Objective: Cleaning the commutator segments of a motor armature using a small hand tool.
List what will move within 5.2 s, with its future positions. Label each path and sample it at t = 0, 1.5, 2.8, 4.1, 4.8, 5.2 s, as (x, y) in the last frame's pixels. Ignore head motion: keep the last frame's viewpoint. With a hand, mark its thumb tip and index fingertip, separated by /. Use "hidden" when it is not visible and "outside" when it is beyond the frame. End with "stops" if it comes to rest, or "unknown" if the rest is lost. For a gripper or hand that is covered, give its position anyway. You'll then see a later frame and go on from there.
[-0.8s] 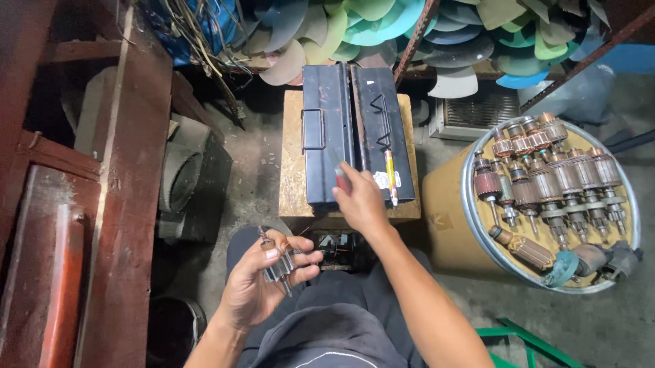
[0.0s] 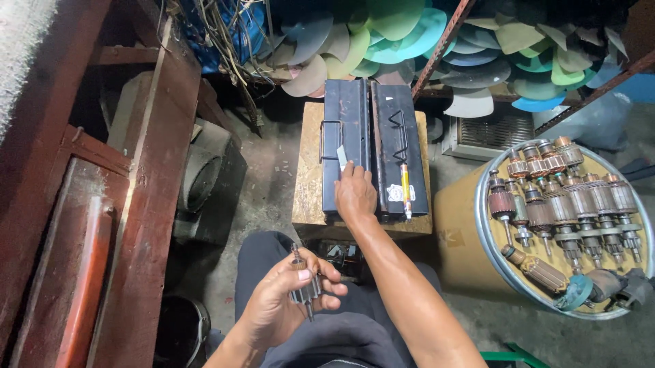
small motor armature: (304, 285) (325, 281) (325, 274) (324, 291) stops
red-handled blade tool: (346, 172) (348, 189) stops
left hand: (308, 272)/(313, 270) (319, 288)/(335, 256) (335, 287)/(328, 250) (321, 289)/(332, 272) (320, 290)/(328, 273) (325, 291)/(332, 276)
right hand: (338, 183)/(351, 163) (358, 277)/(353, 279) (357, 281)/(336, 270) (356, 297)/(337, 284) (357, 294)/(353, 286) (346, 291)/(346, 286)

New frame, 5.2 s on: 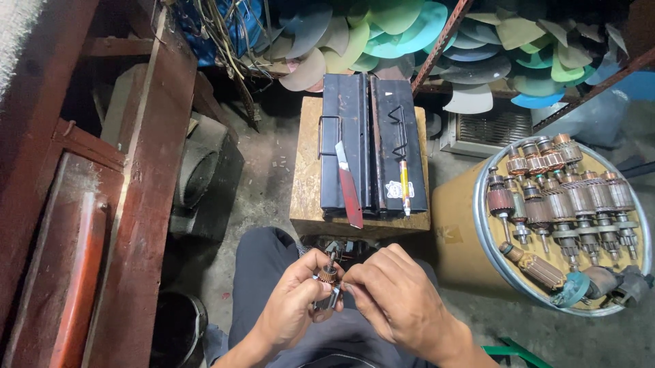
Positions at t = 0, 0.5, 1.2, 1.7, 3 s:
small motor armature: (326, 291) (328, 293) (329, 298) (293, 286) (253, 274)
thin copper wire piece: hidden (341, 264) (346, 254) hidden (358, 258)
left hand: (324, 288)/(332, 273) (326, 291)/(335, 275) (328, 291)/(335, 278) (289, 277)/(305, 265) (245, 268)/(260, 251)
right hand: (347, 289)/(348, 284) (353, 265)/(353, 260) (355, 245)/(355, 240) (376, 242)/(368, 237) (385, 273)/(369, 275)

